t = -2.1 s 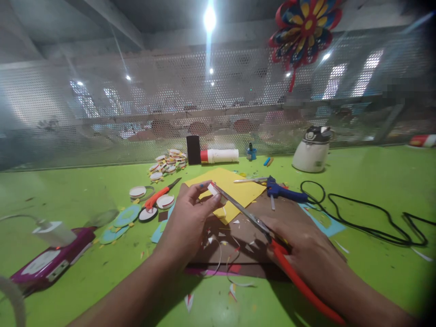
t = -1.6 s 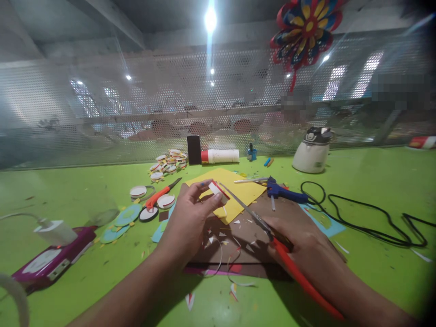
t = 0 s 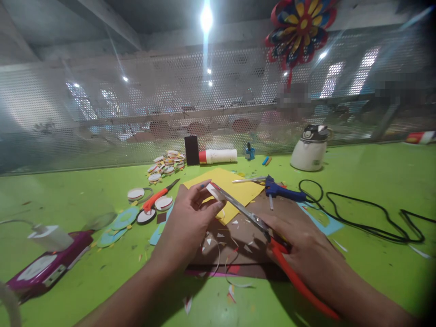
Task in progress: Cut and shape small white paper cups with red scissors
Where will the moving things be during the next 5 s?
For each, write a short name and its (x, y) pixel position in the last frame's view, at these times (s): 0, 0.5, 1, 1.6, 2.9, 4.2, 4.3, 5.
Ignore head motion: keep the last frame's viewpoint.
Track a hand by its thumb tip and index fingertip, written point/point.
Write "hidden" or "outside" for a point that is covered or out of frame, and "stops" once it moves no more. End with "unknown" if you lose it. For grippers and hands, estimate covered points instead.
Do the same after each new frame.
large red-handled scissors: (270, 234) (271, 235) (271, 217) (269, 213) (272, 210) (270, 234) (269, 234) (272, 242)
white paper cup base with red edge: (214, 191) (216, 192) (218, 193) (218, 194) hidden (196, 196) (196, 197) (202, 205)
right hand: (270, 239)/(251, 223) (267, 239)/(251, 226) (278, 220)/(259, 204) (266, 221)/(263, 210) (264, 218)/(263, 206) (261, 247)/(250, 231) (259, 249)/(248, 230) (265, 258)/(250, 234)

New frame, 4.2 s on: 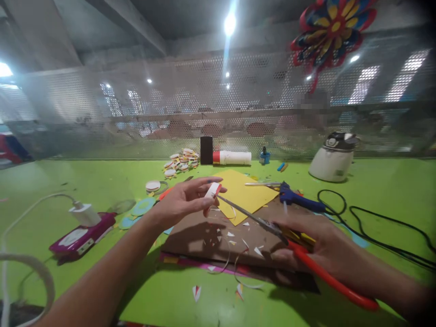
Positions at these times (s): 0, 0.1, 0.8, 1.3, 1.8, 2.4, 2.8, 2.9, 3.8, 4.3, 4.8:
large red-handled scissors: (285, 238) (283, 239) (286, 248) (288, 250) (289, 253) (291, 254) (291, 253) (291, 253) (292, 256) (293, 260) (290, 257)
white paper cup base with red edge: (213, 192) (212, 193) (217, 201) (217, 202) (217, 201) (217, 202) (218, 202) (217, 202) (217, 204) (218, 206) (218, 208)
left hand: (215, 202)/(222, 181) (215, 203)/(222, 183) (217, 210)/(228, 192) (218, 210)/(227, 194) (219, 213)/(226, 192) (218, 214)/(226, 192) (218, 214)/(227, 193) (219, 215)/(226, 192) (218, 218)/(228, 196) (218, 218)/(227, 197) (217, 218)/(225, 199)
right hand: (274, 250)/(263, 233) (272, 251)/(261, 232) (277, 262)/(262, 236) (277, 271)/(262, 242) (278, 271)/(268, 255) (281, 272)/(271, 259) (278, 271)/(263, 249) (279, 272)/(265, 251) (282, 280)/(272, 265) (280, 274)/(278, 269) (294, 253)/(274, 251)

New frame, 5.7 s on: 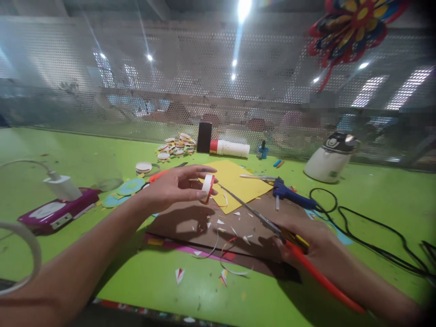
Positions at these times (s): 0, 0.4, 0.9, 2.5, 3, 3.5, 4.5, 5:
large red-handled scissors: (281, 236) (283, 239) (288, 247) (295, 250) (296, 251) (296, 253) (288, 243) (283, 243)
white paper cup base with red edge: (208, 187) (212, 184) (209, 187) (214, 191) (213, 193) (213, 196) (210, 184) (217, 184)
left hand: (208, 195)/(215, 173) (216, 197)/(220, 172) (211, 199)/(224, 177) (213, 202)/(227, 182) (214, 203)/(228, 183) (211, 206)/(224, 185) (209, 199)/(217, 166) (226, 199)/(224, 176)
right hand: (278, 242)/(262, 234) (278, 244)/(260, 236) (283, 258)/(269, 256) (276, 257)/(264, 261) (277, 262)/(271, 268) (283, 258)/(281, 271) (282, 253)/(256, 232) (279, 252)/(256, 227)

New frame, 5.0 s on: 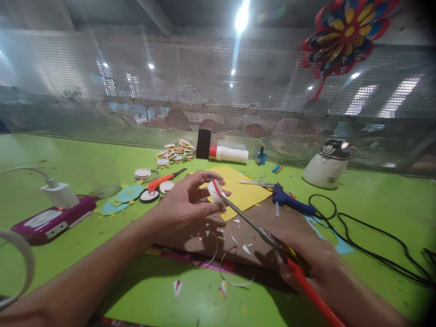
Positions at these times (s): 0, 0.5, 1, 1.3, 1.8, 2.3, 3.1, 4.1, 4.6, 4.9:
large red-handled scissors: (283, 253) (284, 253) (286, 257) (284, 255) (284, 254) (284, 252) (283, 253) (286, 244) (283, 243) (283, 242)
white paper cup base with red edge: (216, 192) (216, 191) (218, 195) (218, 193) (217, 192) (217, 192) (218, 194) (213, 194) (204, 204) (200, 203)
left hand: (225, 208)/(223, 183) (224, 209)/(223, 184) (225, 210)/(226, 184) (225, 209)/(226, 184) (227, 208)/(226, 182) (227, 208)/(226, 183) (228, 208)/(226, 183) (214, 193)/(223, 185) (203, 177)/(220, 212) (202, 175)/(216, 214)
right hand: (280, 262)/(256, 235) (283, 264)/(259, 236) (281, 267)/(260, 252) (276, 264)/(256, 238) (273, 261)/(258, 235) (280, 258)/(263, 238) (281, 257)/(263, 237) (284, 248)/(264, 228) (287, 242)/(271, 223) (287, 243)/(271, 227)

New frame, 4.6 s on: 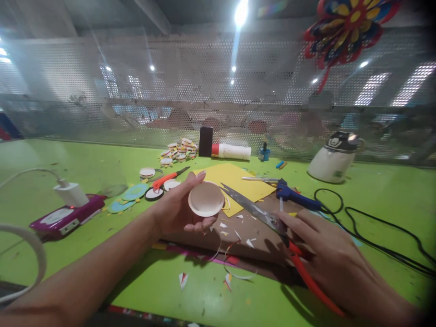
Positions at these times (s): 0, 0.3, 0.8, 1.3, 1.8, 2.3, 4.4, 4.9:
large red-handled scissors: (286, 237) (286, 236) (285, 238) (287, 242) (288, 243) (287, 244) (286, 244) (290, 249)
white paper cup base with red edge: (206, 199) (203, 198) (209, 201) (211, 203) (212, 202) (214, 203) (212, 206) (213, 208)
left hand: (204, 173)/(222, 207) (203, 171)/(218, 209) (211, 174)/(222, 210) (211, 175)/(225, 211) (213, 174)/(226, 208) (215, 175)/(228, 210) (220, 181)/(221, 215) (221, 180)/(221, 223)
right hand: (291, 236)/(274, 218) (290, 237)/(274, 221) (289, 240)/(271, 222) (287, 241)/(268, 223) (288, 244)/(268, 228) (287, 244)/(267, 226) (282, 248)/(268, 235) (283, 253)/(264, 231)

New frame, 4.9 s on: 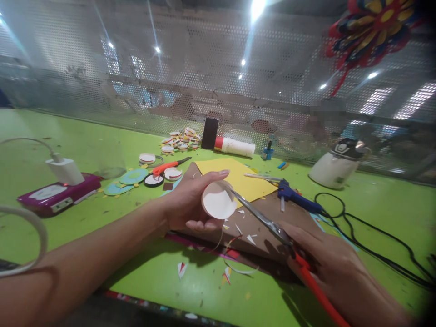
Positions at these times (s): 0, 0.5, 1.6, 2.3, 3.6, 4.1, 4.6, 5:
left hand: (230, 171)/(227, 215) (236, 174)/(233, 212) (236, 175)/(229, 220) (235, 177)/(234, 219) (236, 178)/(234, 223) (229, 170)/(229, 214) (234, 172)/(237, 215) (233, 173)/(236, 222)
right hand: (285, 251)/(267, 228) (284, 248)/(266, 231) (288, 262)/(266, 234) (286, 259)/(268, 236) (287, 254)/(273, 241) (286, 256)/(268, 239) (284, 253)/(266, 233) (284, 257)/(267, 233)

